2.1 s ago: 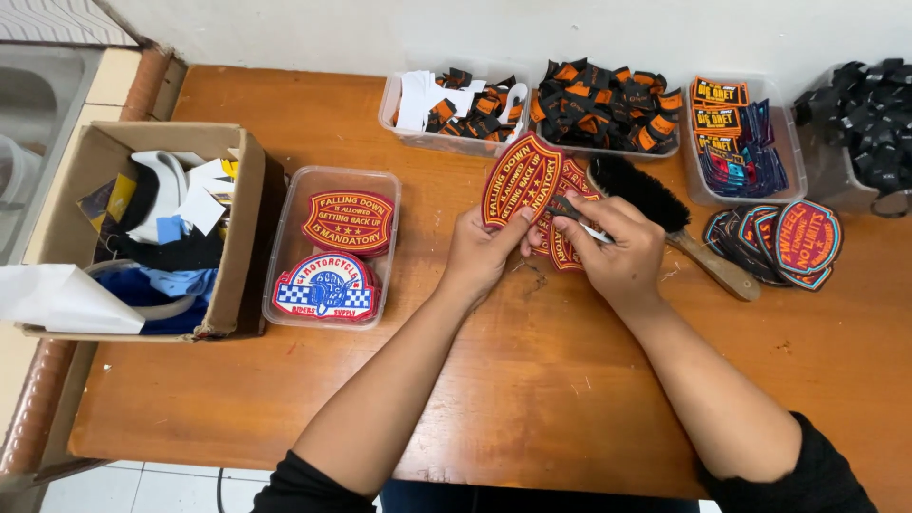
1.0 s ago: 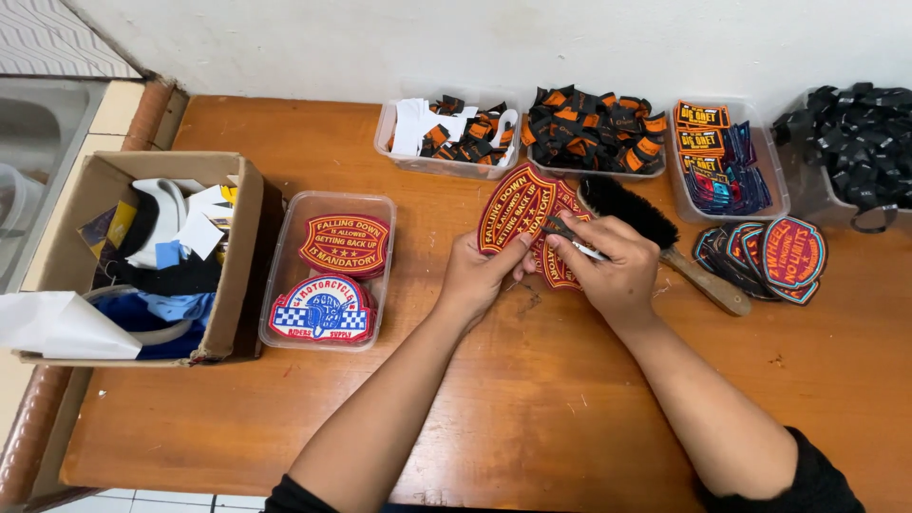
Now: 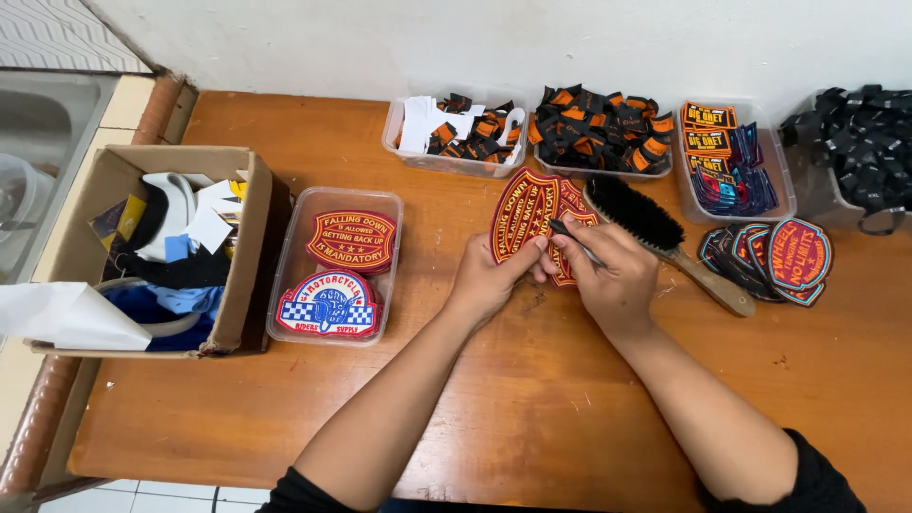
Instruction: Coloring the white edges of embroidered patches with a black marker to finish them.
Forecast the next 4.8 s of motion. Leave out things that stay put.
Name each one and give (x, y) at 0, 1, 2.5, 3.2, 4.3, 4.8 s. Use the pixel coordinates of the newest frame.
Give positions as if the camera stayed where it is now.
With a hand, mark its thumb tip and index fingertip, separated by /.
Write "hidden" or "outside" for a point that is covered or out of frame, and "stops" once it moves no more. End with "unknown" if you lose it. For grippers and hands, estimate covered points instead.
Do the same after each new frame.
red embroidered patch with yellow lettering: (524, 217) (518, 217) (520, 218) (519, 221) (533, 227) (539, 228)
small black and silver thread snips: (577, 242) (577, 243) (574, 244) (570, 247) (603, 236) (630, 232)
right hand: (558, 234)/(562, 222) (557, 235)/(560, 227) (555, 235)/(556, 228) (554, 237)/(556, 228) (566, 237)/(588, 206) (613, 210)/(597, 223)

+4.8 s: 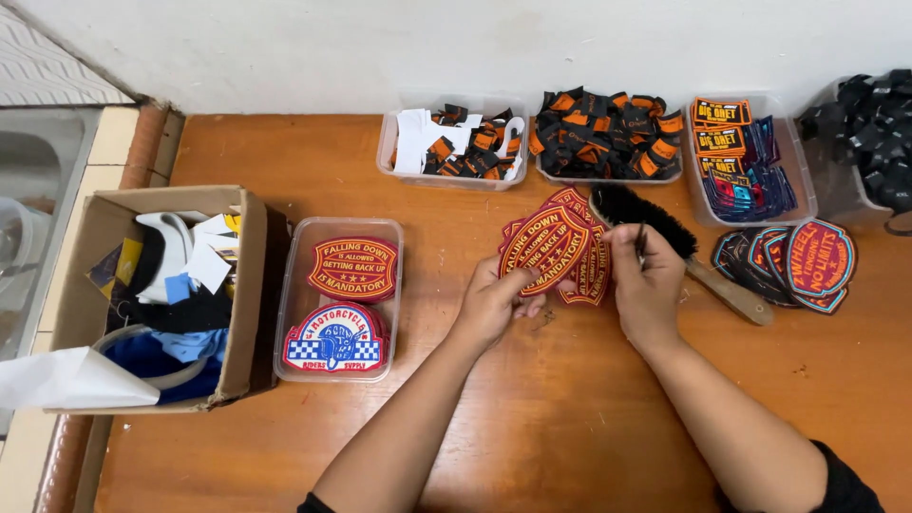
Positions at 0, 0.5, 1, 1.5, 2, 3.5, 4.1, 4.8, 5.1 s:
red embroidered patch with yellow lettering: (544, 251) (548, 239) (549, 226) (560, 219) (568, 217) (561, 267) stops
small black and silver thread snips: (640, 247) (618, 251) (641, 240) (634, 241) (642, 237) (609, 261) (606, 260) (615, 241) (578, 262)
left hand: (544, 267)/(547, 278) (563, 270)/(547, 236) (551, 258)/(534, 227) (536, 252)/(515, 220) (517, 245)/(528, 252) (542, 254)/(550, 249) (528, 247)/(540, 257) (545, 257)/(552, 237) (549, 259)/(552, 237)
right hand: (621, 224)/(605, 238) (591, 249)/(591, 256) (613, 228)/(598, 236) (609, 229)/(600, 236) (618, 225)/(605, 231) (582, 249)/(582, 230) (582, 248)/(577, 232) (605, 248)/(625, 198) (559, 260)/(561, 236)

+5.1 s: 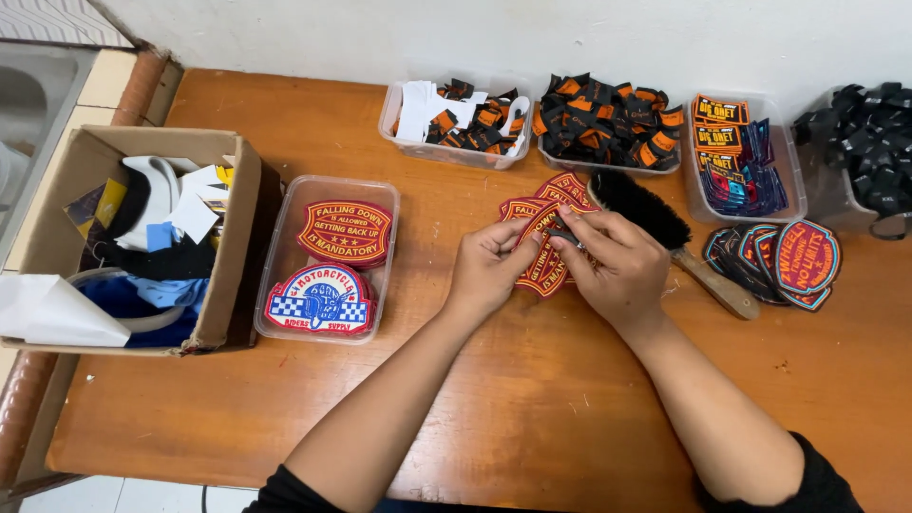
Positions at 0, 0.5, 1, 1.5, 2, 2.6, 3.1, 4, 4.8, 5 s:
left hand: (545, 236)/(549, 215) (541, 241)/(547, 223) (542, 245)/(548, 228) (540, 243)/(548, 226) (544, 242)/(552, 227) (548, 246)/(555, 234) (548, 241)/(554, 224) (547, 240)/(553, 220) stops

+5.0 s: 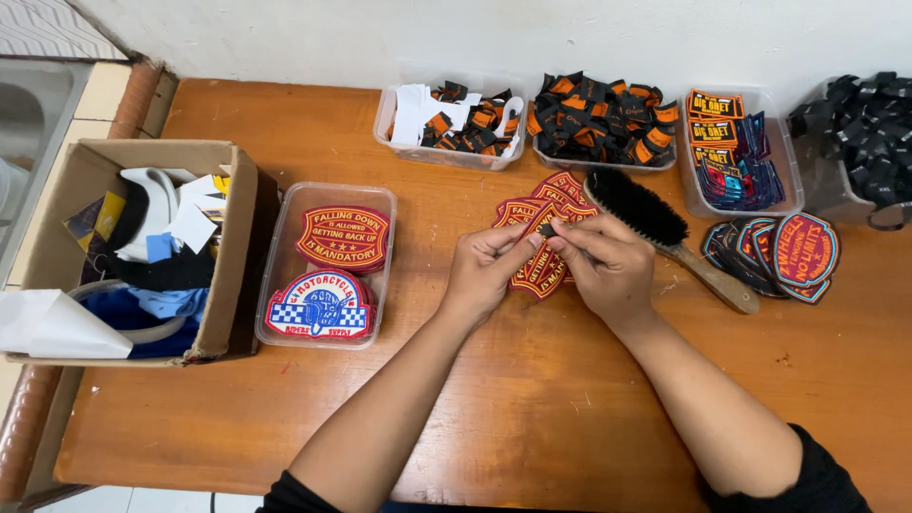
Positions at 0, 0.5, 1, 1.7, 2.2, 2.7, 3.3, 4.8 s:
small black and silver thread snips: (570, 239) (572, 242) (593, 236) (587, 242) (579, 242) stops
right hand: (549, 235)/(550, 225) (552, 234)/(550, 225) (569, 222)/(568, 211) (565, 228)/(571, 215) (558, 234)/(565, 220) (559, 232)/(563, 218) stops

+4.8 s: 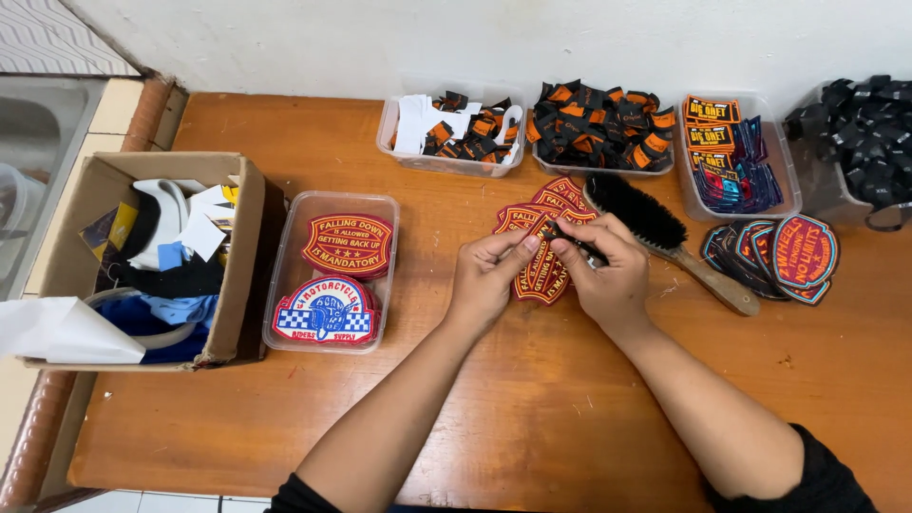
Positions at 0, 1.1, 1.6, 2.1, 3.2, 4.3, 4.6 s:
red embroidered patch with yellow lettering: (544, 258) (540, 262) (548, 239) (541, 242) (540, 217) stops
small black and silver thread snips: (577, 245) (599, 225) (610, 227) (601, 229) (562, 252) stops
left hand: (536, 238)/(541, 228) (519, 232)/(531, 231) (548, 250)/(535, 206) (527, 226)/(526, 206) (510, 213)/(548, 223) (519, 225)/(554, 238) (523, 226)/(555, 236)
right hand: (554, 236)/(557, 219) (559, 233)/(598, 189) (586, 216)/(589, 199) (578, 224)/(578, 211) (544, 244)/(545, 227) stops

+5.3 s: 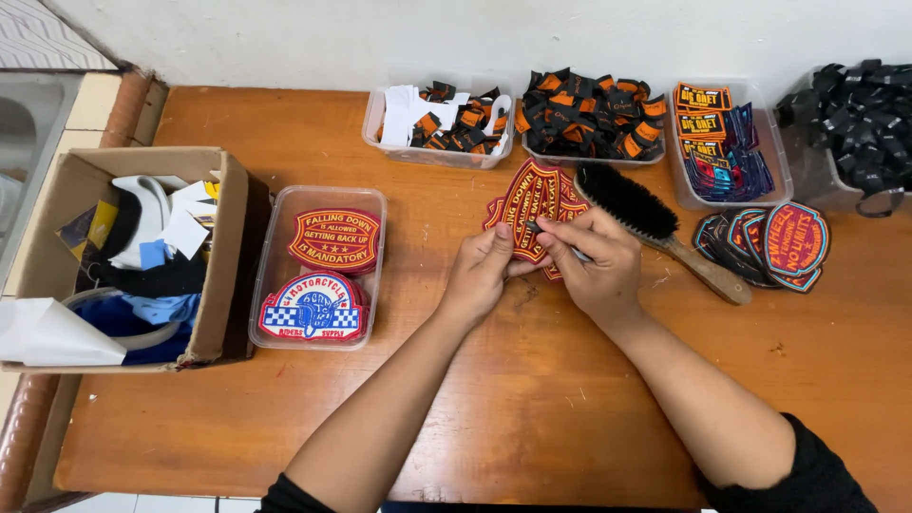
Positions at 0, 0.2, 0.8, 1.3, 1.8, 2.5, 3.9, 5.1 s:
red embroidered patch with yellow lettering: (530, 209) (530, 210) (532, 212) (535, 218) (537, 222) (528, 208) (548, 217) (539, 218)
small black and silver thread snips: (561, 242) (560, 244) (555, 243) (571, 240) (595, 230) (605, 208) (612, 213) (597, 215)
left hand: (506, 216)/(544, 223) (505, 215)/(542, 220) (509, 219)/(541, 225) (512, 220)/(534, 237) (530, 226)/(532, 240) (531, 227)/(532, 222) (552, 256)/(533, 215) (497, 212)/(504, 219)
right hand: (544, 232)/(541, 222) (542, 233)/(540, 222) (541, 236)/(538, 227) (550, 228)/(556, 211) (558, 220)/(568, 204) (578, 205)/(603, 184) (592, 199)/(606, 188) (575, 207)/(587, 188)

